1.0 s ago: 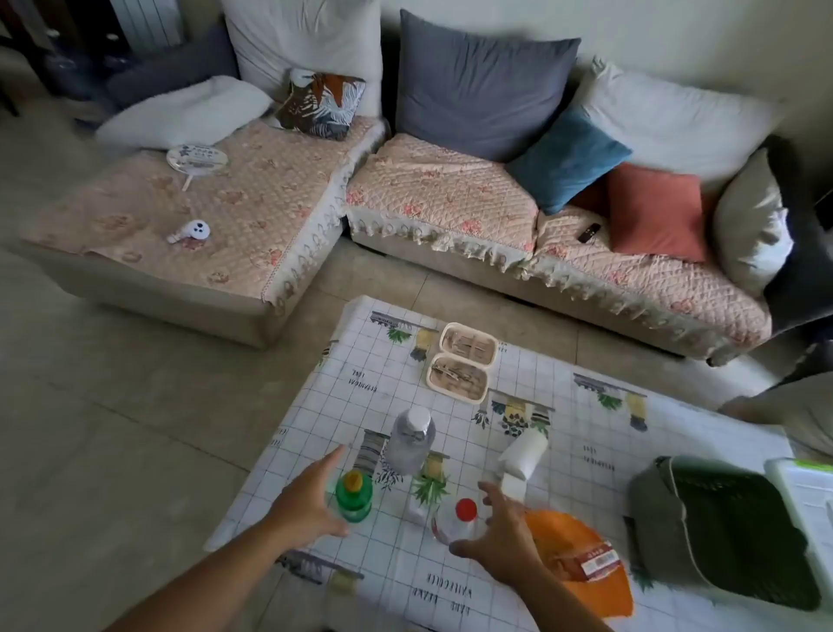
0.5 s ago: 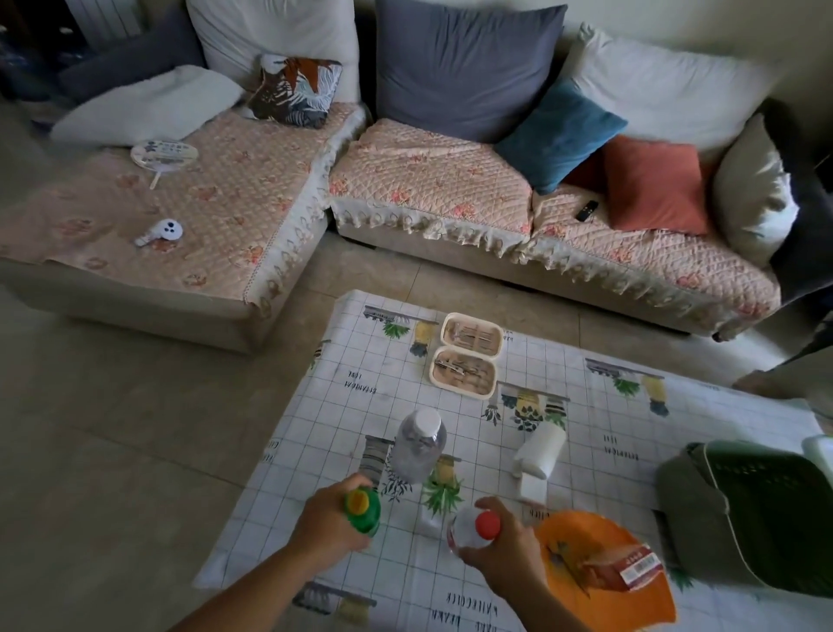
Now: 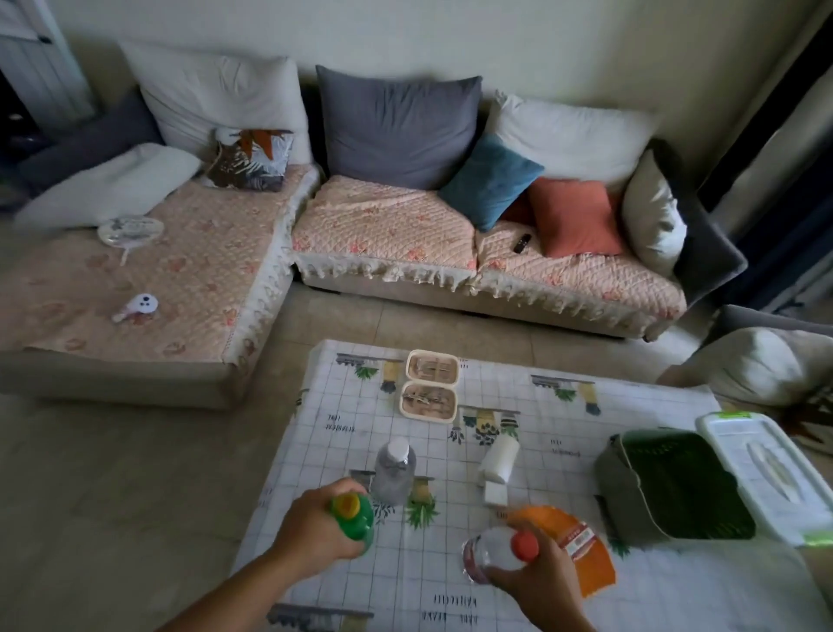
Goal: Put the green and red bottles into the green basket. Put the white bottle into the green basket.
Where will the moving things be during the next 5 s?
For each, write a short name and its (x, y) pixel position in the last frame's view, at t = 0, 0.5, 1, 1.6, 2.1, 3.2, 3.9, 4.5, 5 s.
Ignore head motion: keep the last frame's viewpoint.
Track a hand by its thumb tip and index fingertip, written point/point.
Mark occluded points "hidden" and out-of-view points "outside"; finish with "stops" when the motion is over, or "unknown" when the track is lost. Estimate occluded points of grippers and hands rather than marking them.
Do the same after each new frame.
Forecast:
green bottle with yellow cap: (354, 519) (534, 476) (805, 489) (774, 438) (726, 433) (665, 452) (657, 454) stops
clear bottle with red cap: (495, 552) (705, 548) outside outside (774, 442) (693, 454) stops
left hand: (370, 553)/(365, 510) (559, 506)/(540, 454) outside/(811, 456) (806, 457)/(784, 411) (754, 450)/(739, 422) (684, 460)/(667, 433) (656, 451)/(662, 434) (545, 468)/(496, 418) (457, 460)/(391, 444)
right hand: (475, 571)/(498, 529) (690, 563)/(709, 523) outside outside (775, 451)/(776, 430) (698, 457)/(692, 435) (751, 466)/(759, 450) (662, 510)/(642, 461) (633, 495)/(627, 441)

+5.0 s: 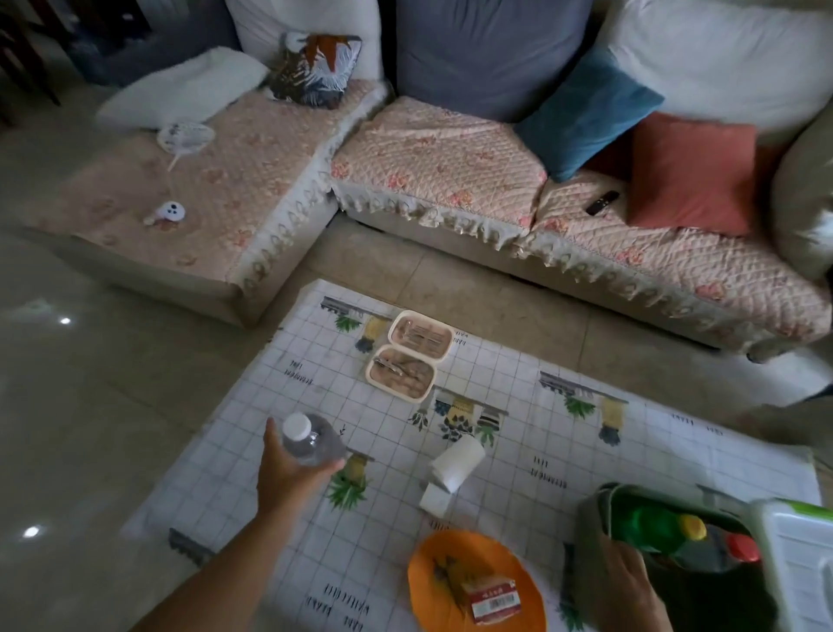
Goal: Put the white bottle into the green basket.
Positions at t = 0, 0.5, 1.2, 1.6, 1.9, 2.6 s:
clear bottle with white cap: (312, 442) (302, 435) (352, 438) (493, 487) (615, 549) (622, 568)
left hand: (343, 458)/(277, 415) (331, 435)/(291, 416) (390, 467)/(363, 419) (593, 583)/(564, 501) outside/(735, 561) outside/(707, 562)
right hand: (575, 570)/(592, 499) (594, 597)/(592, 533) (618, 579)/(608, 528) outside/(712, 595) outside/(769, 628) outside

